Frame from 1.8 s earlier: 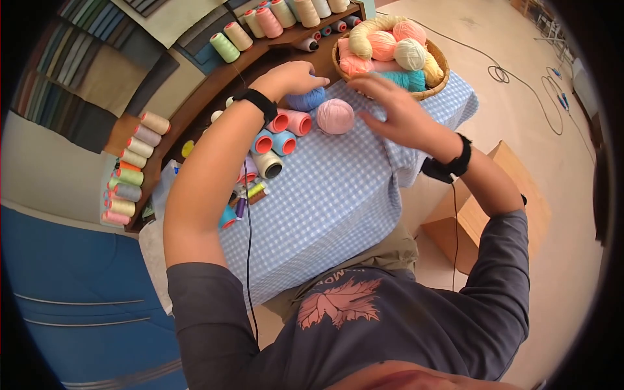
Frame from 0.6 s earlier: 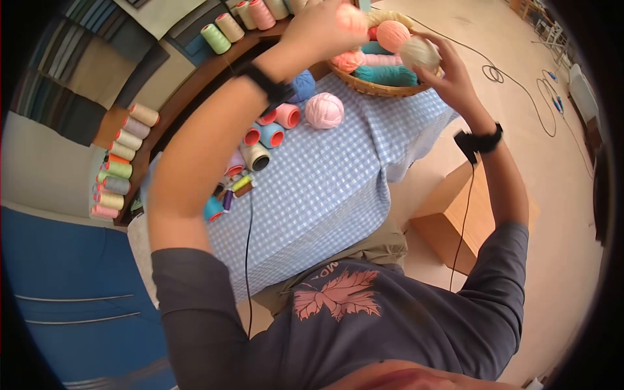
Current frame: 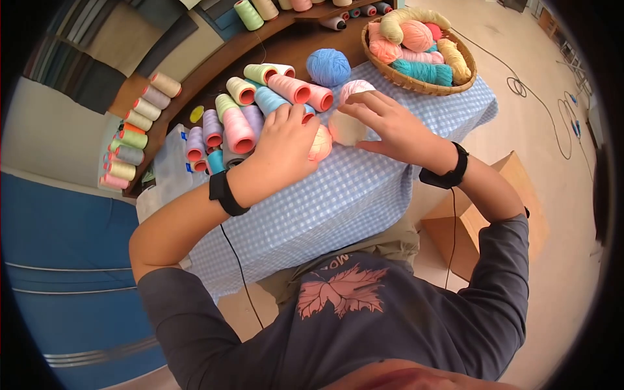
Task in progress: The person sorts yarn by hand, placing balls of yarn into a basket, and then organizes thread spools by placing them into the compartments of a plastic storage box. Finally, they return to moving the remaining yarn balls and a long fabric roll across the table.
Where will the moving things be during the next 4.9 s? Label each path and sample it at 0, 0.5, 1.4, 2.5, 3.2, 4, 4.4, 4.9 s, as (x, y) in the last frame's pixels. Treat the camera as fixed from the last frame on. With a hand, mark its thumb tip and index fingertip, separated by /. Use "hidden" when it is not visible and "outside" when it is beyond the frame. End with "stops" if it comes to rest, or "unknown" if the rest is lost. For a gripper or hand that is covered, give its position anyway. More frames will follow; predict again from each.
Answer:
large peach yarn ball: (415, 36) (415, 36) (418, 34) (324, 89) stops
long cream yarn skein: (409, 16) (409, 16) (407, 15) (173, 87) (198, 214) (240, 198) stops
peach yarn skein: (382, 45) (382, 45) (382, 45) (382, 45) (382, 45) (382, 45) (384, 43) (387, 30)
left hand: (311, 154)/(316, 124) (337, 149)/(327, 103) (390, 28)/(385, 21) (119, 127)/(114, 107) (162, 222)/(157, 205) (247, 182)/(241, 167) (382, 67)/(380, 52) (403, 48)/(397, 34)
right hand: (362, 144)/(343, 111) (384, 113)/(379, 79) (414, 41)/(419, 17) (302, 106)/(285, 53) (267, 208)/(246, 203) (416, 67)/(413, 55) (438, 87)/(430, 64) (446, 78)/(432, 57)

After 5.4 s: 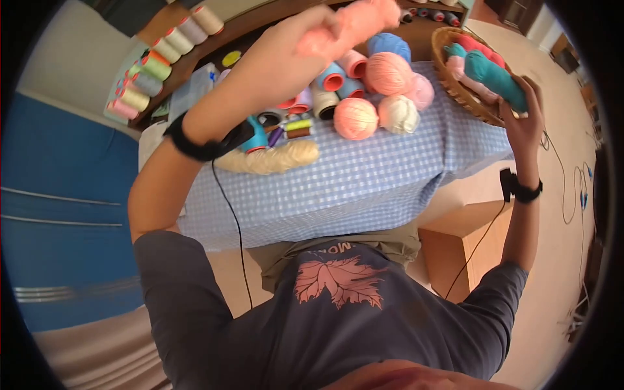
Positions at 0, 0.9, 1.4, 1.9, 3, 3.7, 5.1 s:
peach yarn skein: (349, 26) (305, 137) (297, 137) stops
turquoise yarn skein: (495, 80) (341, 168) stops
yellow yarn skein: (505, 87) (505, 87) (507, 90) (504, 83) (369, 50) (345, 75) (345, 75)
pale pink yarn skein: (470, 80) (470, 80) (470, 80) (470, 80) (288, 32) (311, 58) (261, 69)
coral red yarn skein: (482, 50) (482, 50) (482, 50) (482, 50) (482, 50) (482, 50) (260, 63)
turquoise yarn skein: (456, 51) (456, 51) (456, 51) (456, 51) (456, 51) (463, 59) (201, 37)
left hand: (326, 54)/(336, 34) (299, 174)/(300, 162) (350, 152)/(360, 140) (446, 117)/(444, 105) (302, 42)/(272, 14) (323, 76)/(318, 53) (203, 51)/(201, 31)
right hand: (507, 99)/(513, 76) (373, 187)/(365, 146) (501, 82)/(508, 74) (476, 84)/(488, 86) (367, 60)/(359, 26) (446, 41)/(450, 33) (224, 50)/(241, 43)

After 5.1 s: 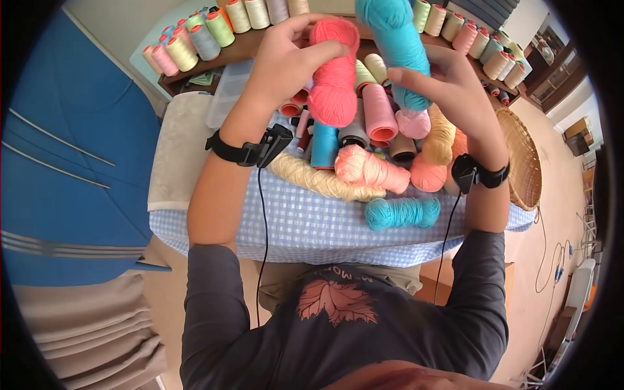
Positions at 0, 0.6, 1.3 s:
coral red yarn skein: (333, 72) (331, 111) (331, 112)
turquoise yarn skein: (398, 47) (382, 74) (388, 77)
left hand: (343, 46)/(342, 21) (354, 76)/(336, 64) (354, 91)/(336, 69)
right hand: (397, 72)/(392, 65) (410, 72)/(420, 49) (396, 78)/(389, 67)

